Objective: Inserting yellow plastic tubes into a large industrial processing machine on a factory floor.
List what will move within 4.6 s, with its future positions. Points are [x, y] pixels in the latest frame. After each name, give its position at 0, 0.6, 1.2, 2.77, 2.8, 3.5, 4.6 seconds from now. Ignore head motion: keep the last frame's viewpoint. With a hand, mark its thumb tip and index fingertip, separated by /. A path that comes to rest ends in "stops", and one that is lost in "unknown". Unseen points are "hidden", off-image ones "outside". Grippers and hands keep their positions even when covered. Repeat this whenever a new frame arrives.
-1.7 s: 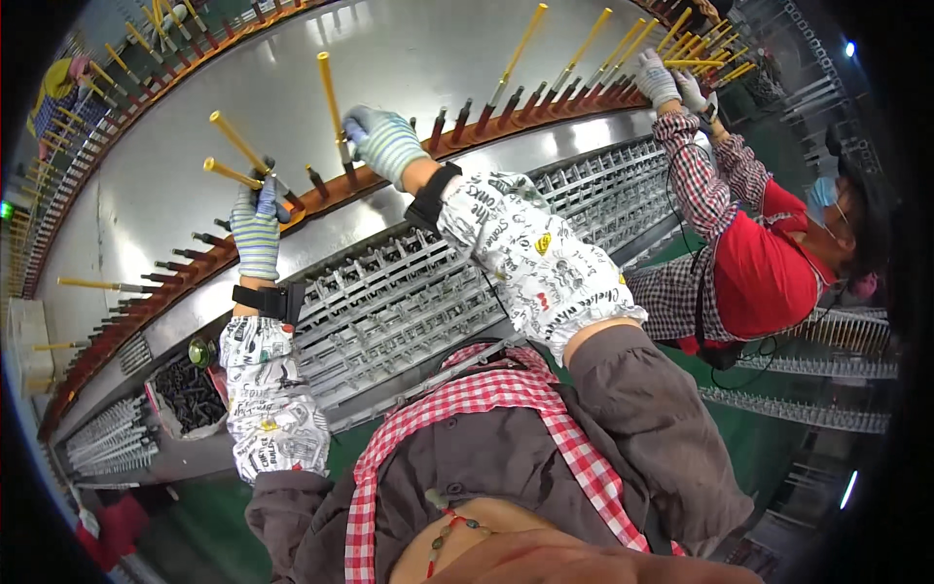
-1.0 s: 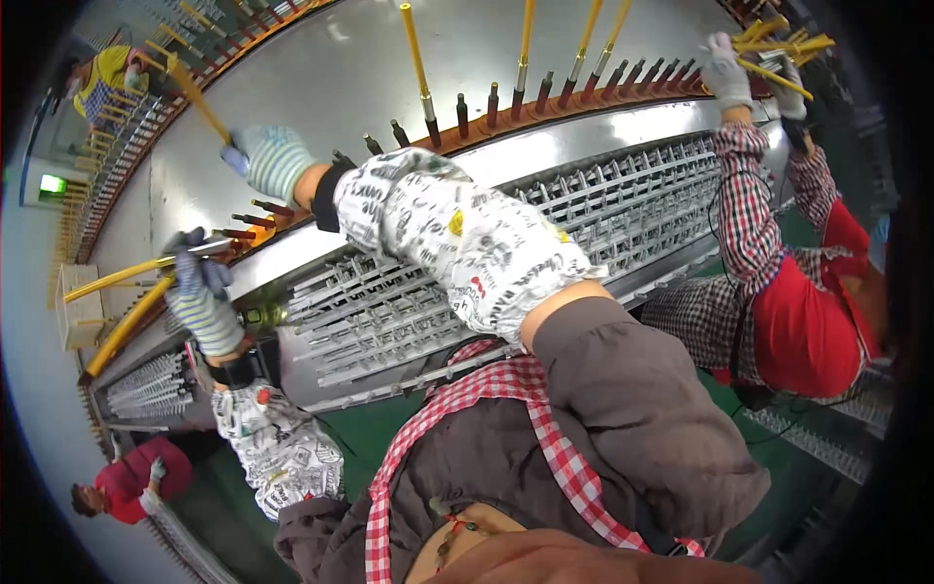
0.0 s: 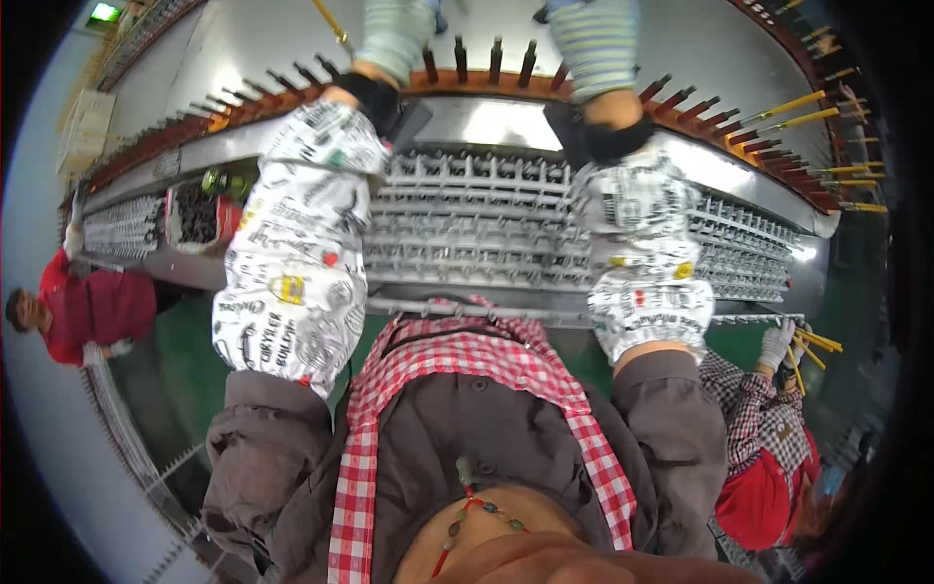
first bunch of yellow tubes: [296, 160] [226, 295] [280, 283] [294, 301] [302, 298] [245, 269] [245, 269]
second bunch of yellow tubes: [587, 166] [237, 426] [289, 384] [404, 309] [402, 315] [404, 288] [313, 291]
left hand: outside [269, 281]/[274, 275] [307, 266]/[307, 255] [401, 289]/[408, 277] [402, 287]/[408, 277] [404, 271]/[404, 266] [312, 56]/[299, 44]
right hand: outside [486, 343]/[485, 325] [396, 304]/[397, 292] [432, 270]/[437, 268] [432, 272]/[437, 269] [415, 274]/[430, 265] [595, 97]/[599, 76]

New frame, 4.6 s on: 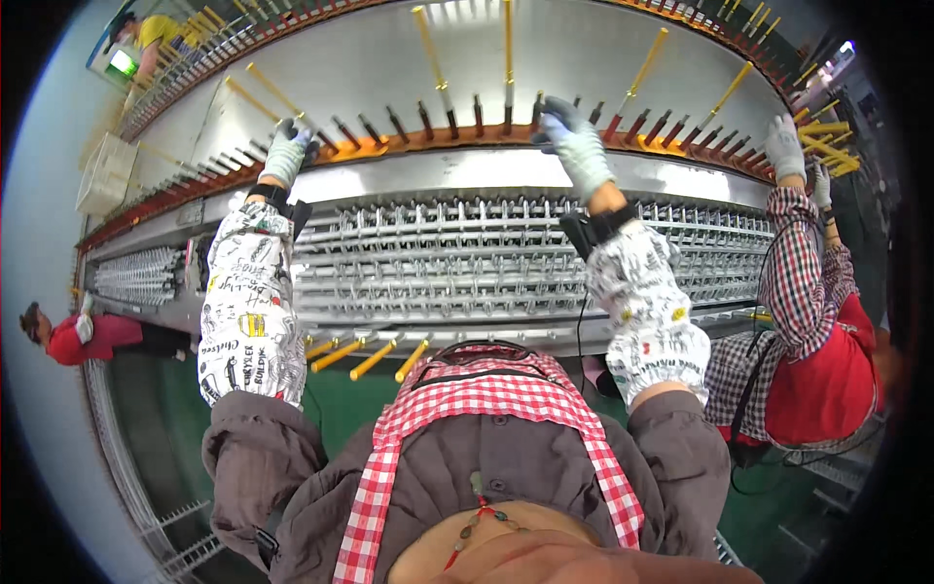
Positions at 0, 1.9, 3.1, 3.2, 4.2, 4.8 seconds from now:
third bunch of yellow tubes: [266, 96] [335, 365] [423, 255] [426, 253] [298, 266] [298, 266]
fourth bunch of yellow tubes: hidden [501, 178] [497, 281] [532, 296] [348, 249] [348, 249]
yellow tube with silver tip: hidden hidden hidden hidden [334, 66] [389, 29]
left hand: [309, 129]/[296, 120] [368, 344]/[367, 328] [449, 288]/[449, 284] [450, 286]/[449, 282] [413, 118]/[413, 104] [421, 76]/[423, 81]
right hand: [542, 117]/[543, 102] [408, 240]/[406, 234] [479, 292]/[484, 287] [487, 290]/[489, 285] [478, 306]/[471, 281] [607, 104]/[606, 94]

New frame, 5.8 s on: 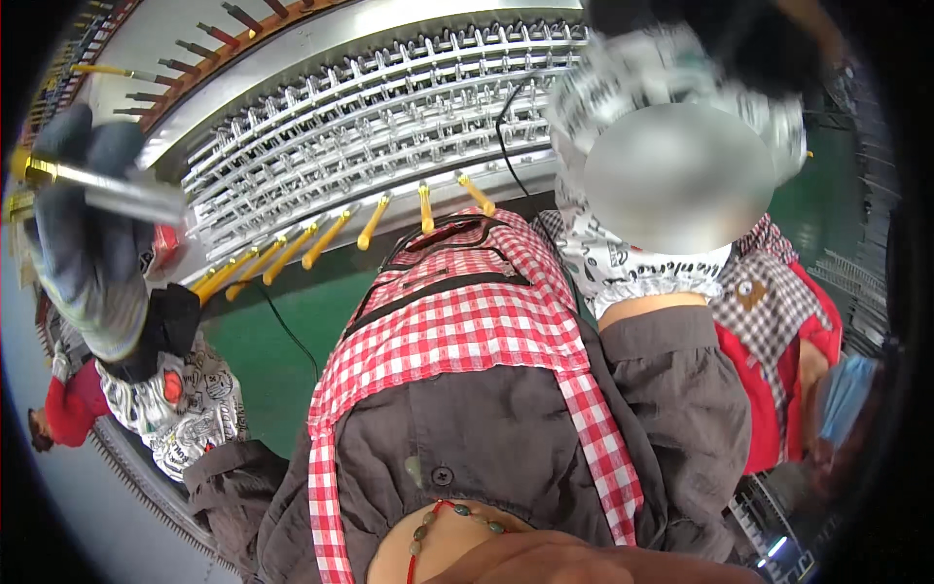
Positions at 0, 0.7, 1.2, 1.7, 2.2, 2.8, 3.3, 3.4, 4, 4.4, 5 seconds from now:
yellow tube with silver tip: [58, 197] [368, 133] [432, 60] [404, 73] [326, 248] [308, 193] [367, 178] [364, 171] [355, 197] [404, 208] [302, 166]
yellow tube with silver tip: [80, 178] [398, 121] [413, 66] [416, 72] [490, 50] hidden hidden hidden hidden hidden hidden
yellow tube with silver tip: hidden [543, 88] [510, 51] [461, 51] [545, 34] hidden hidden hidden hidden hidden hidden
long metal peg rack: hidden hidden hidden hidden hidden [458, 176] [470, 148] [466, 137] [482, 136] [495, 161] [477, 146]
left hand: [58, 179]/[73, 125] [438, 129]/[441, 116] [463, 77]/[463, 71] [440, 113]/[433, 107] [358, 246]/[355, 240] [322, 231]/[317, 220] [322, 201]/[330, 185] [313, 193]/[320, 177] [276, 230]/[281, 208] [317, 241]/[325, 218] [311, 195]/[304, 178]

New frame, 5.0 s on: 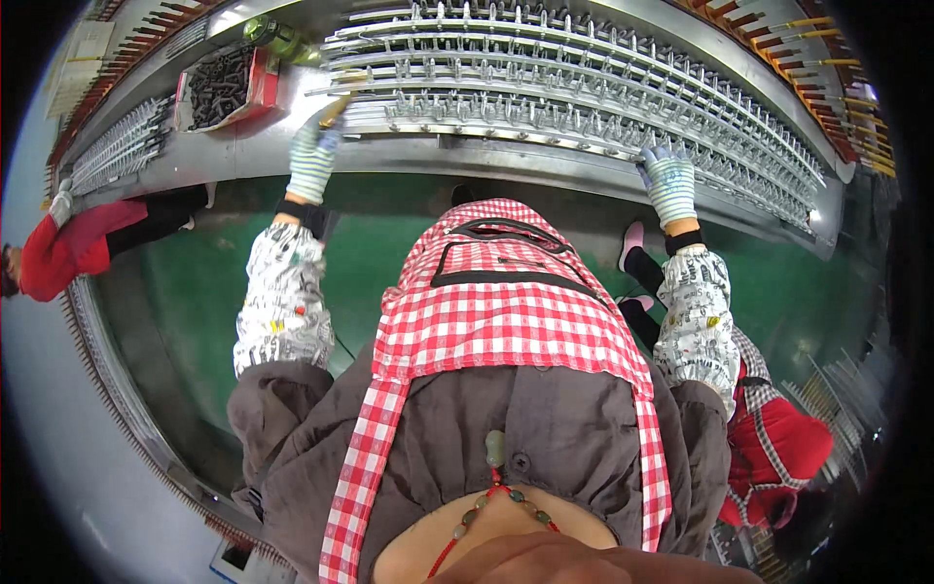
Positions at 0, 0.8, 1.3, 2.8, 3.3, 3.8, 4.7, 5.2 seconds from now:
yellow tube with silver tip: [336, 109] [405, 120] [452, 139] stops
long metal peg rack: [518, 131] [548, 140] [569, 142] [589, 135] stops
fifth bunch of yellow tubes: hidden hidden hidden outside outside [89, 129] [457, 106] [417, 108]
sixth bunch of yellow tubes: hidden hidden hidden outside [694, 35] [667, 153] [517, 89] [504, 97]
left hand: [342, 123]/[342, 105] [423, 120]/[434, 112] [329, 59]/[333, 36] outside outside [150, 80]/[179, 31] [460, 116]/[453, 109] [455, 123]/[447, 111]
right hand: [643, 167]/[646, 156] [641, 163]/[646, 152] [645, 170]/[651, 160] outside unknown

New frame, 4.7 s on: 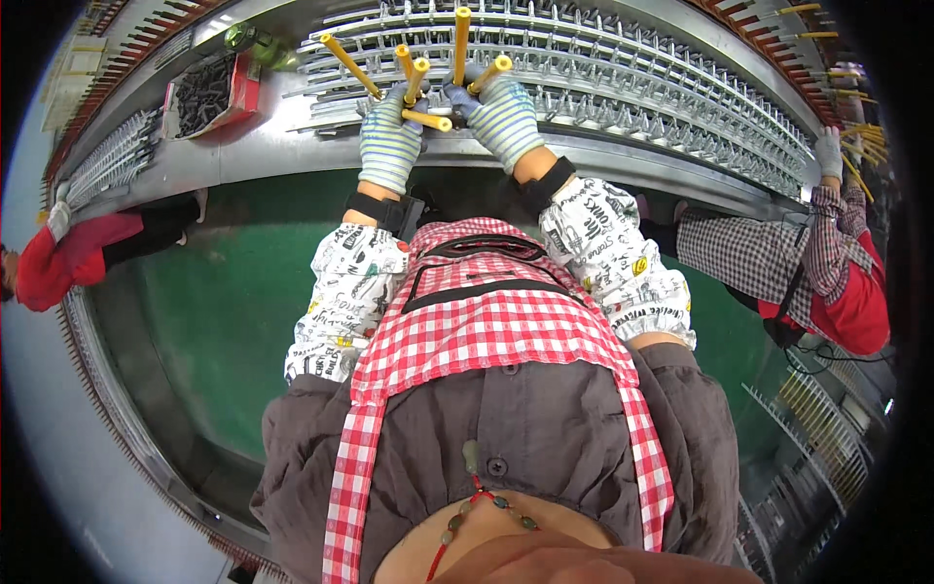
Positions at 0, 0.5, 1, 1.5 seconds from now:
fifth bunch of yellow tubes: [416, 88] [375, 92] [457, 88] [452, 76]
sixth bunch of yellow tubes: [476, 64] [464, 76] [566, 89] [492, 63]
left hand: [419, 98]/[412, 91] [414, 105]/[407, 95] [495, 93]/[486, 93] [477, 85]/[462, 87]
right hand: [446, 91]/[454, 77] [449, 92]/[459, 81] [505, 89]/[511, 89] [480, 90]/[491, 83]

